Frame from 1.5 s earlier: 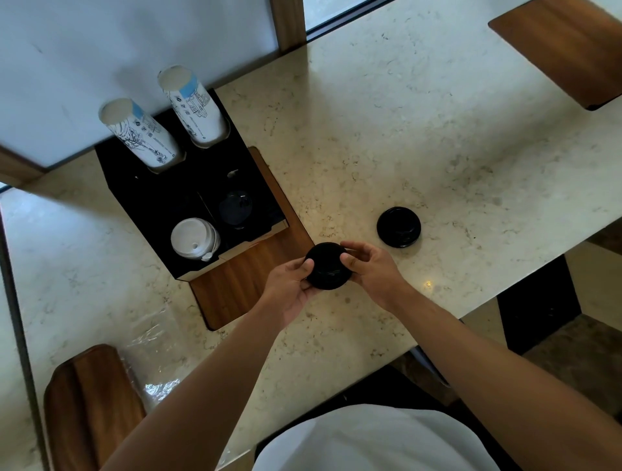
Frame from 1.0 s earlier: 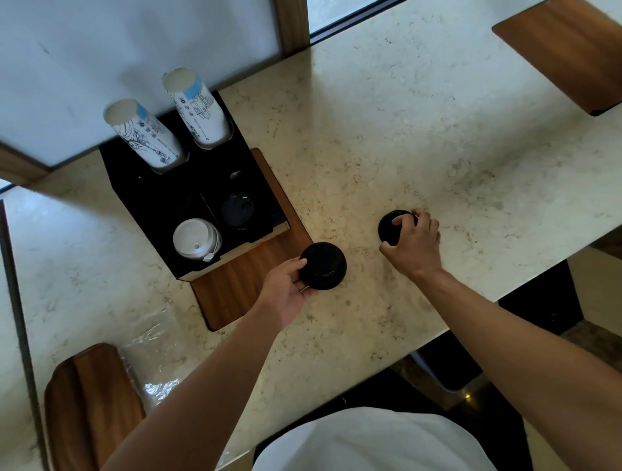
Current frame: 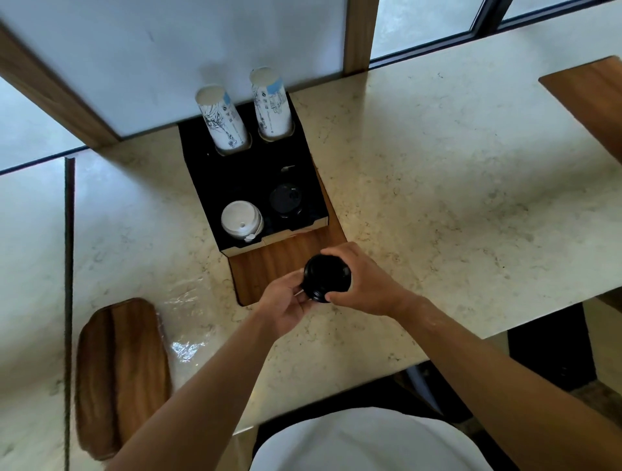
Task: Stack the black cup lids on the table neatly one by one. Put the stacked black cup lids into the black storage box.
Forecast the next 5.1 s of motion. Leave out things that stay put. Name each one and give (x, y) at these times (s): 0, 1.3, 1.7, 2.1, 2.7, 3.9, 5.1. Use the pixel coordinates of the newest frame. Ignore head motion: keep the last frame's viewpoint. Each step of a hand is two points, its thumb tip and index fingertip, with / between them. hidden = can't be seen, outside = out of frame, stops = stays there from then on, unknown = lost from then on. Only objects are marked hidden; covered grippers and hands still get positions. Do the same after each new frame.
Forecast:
stack of black cup lids: (319, 285) (306, 277) (306, 277) (305, 279) (298, 272) (294, 245) (283, 194)
left hand: (306, 274)/(318, 270) (288, 270)/(297, 271) (288, 272)/(297, 273) (286, 271)/(296, 274) (275, 261)/(289, 269) (269, 238)/(282, 243) (284, 205)/(280, 216)
right hand: (326, 297)/(324, 252) (321, 266)/(318, 258) (315, 272)/(318, 259) (313, 275)/(316, 258) (311, 260)/(303, 265) (308, 230)/(299, 233) (289, 171)/(284, 170)

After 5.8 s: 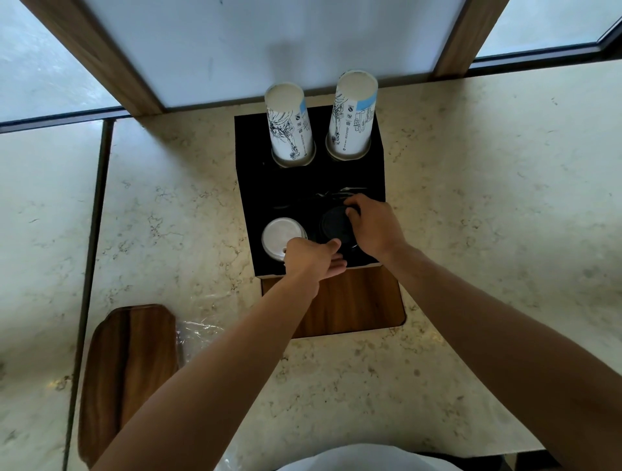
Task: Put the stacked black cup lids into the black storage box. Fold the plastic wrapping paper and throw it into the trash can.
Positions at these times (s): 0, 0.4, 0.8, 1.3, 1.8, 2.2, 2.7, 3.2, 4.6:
clear plastic wrapper: (200, 342) (200, 342) (200, 342) (200, 342) (229, 374) (240, 369) (278, 362) (305, 356) (315, 327)
left hand: (338, 244)/(333, 253) (341, 244)/(328, 254) (305, 262)/(300, 266) (238, 318)/(235, 317) (166, 401)/(176, 392) (185, 404)/(190, 403) (234, 390)/(240, 384) (263, 387)/(265, 382) (294, 418)/(290, 392)
right hand: (351, 206)/(349, 201) (346, 212)/(350, 197) (349, 225)/(352, 204) (281, 306)/(282, 287) (240, 378)/(244, 390) (239, 377)/(242, 381) (277, 377)/(272, 376) (323, 392)/(319, 388) (339, 391)/(335, 381)

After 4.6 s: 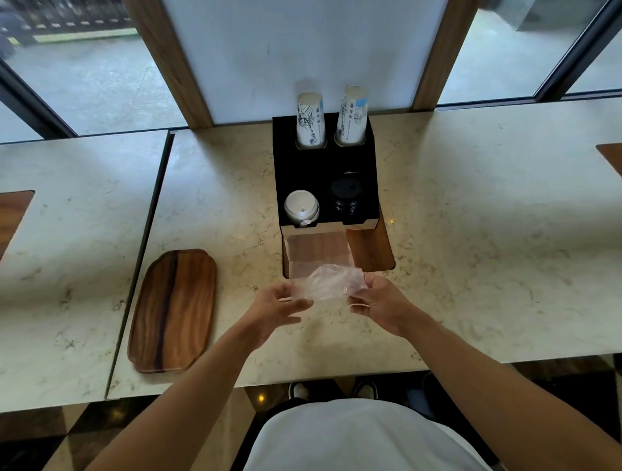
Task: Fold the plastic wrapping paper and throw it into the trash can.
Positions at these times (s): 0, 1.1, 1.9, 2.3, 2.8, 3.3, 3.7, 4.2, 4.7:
clear plastic wrapper: (324, 269) (319, 278) (325, 308) (327, 303) (329, 303) (319, 298) (316, 289) stops
left hand: (310, 303)/(306, 294) (296, 299)/(302, 278) (313, 298)/(309, 302) (320, 322)/(315, 287) (323, 320)/(320, 295) (309, 303)/(300, 284) (307, 289)/(312, 282) (316, 298)/(318, 284) (308, 292)/(314, 280)
right hand: (343, 288)/(340, 286) (341, 285)/(330, 270) (330, 299)/(346, 292) (331, 303)/(334, 278) (333, 305)/(333, 276) (327, 284)/(340, 263) (316, 289)/(316, 281) (316, 282)/(318, 282) (321, 302)/(315, 281)

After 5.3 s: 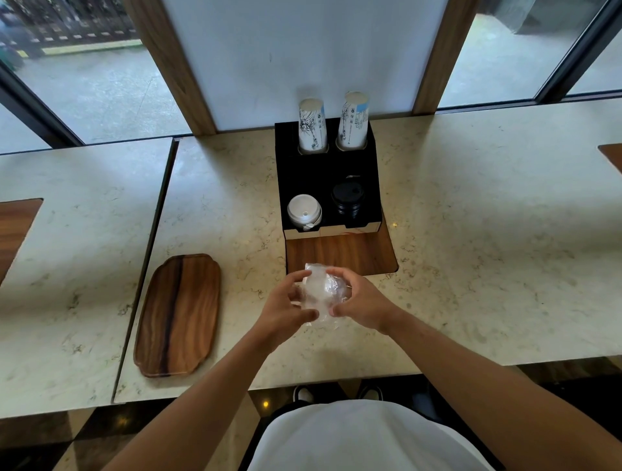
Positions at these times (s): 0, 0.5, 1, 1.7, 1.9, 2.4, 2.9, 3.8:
clear plastic wrapper: (323, 292) (322, 307) (322, 299) (369, 327) (400, 341) (500, 414) (554, 459) (458, 411)
left hand: (318, 317)/(312, 274) (318, 310)/(309, 304) (316, 300)/(308, 298) (358, 330)/(353, 325) (389, 344)/(380, 336) (491, 417)/(482, 402) (543, 446)/(537, 435) (455, 404)/(453, 401)
right hand: (330, 315)/(326, 272) (329, 320)/(323, 297) (330, 298)/(336, 290) (377, 336)/(385, 325) (409, 352)/(414, 341) (516, 435)/(515, 423) outside (458, 422)/(465, 424)

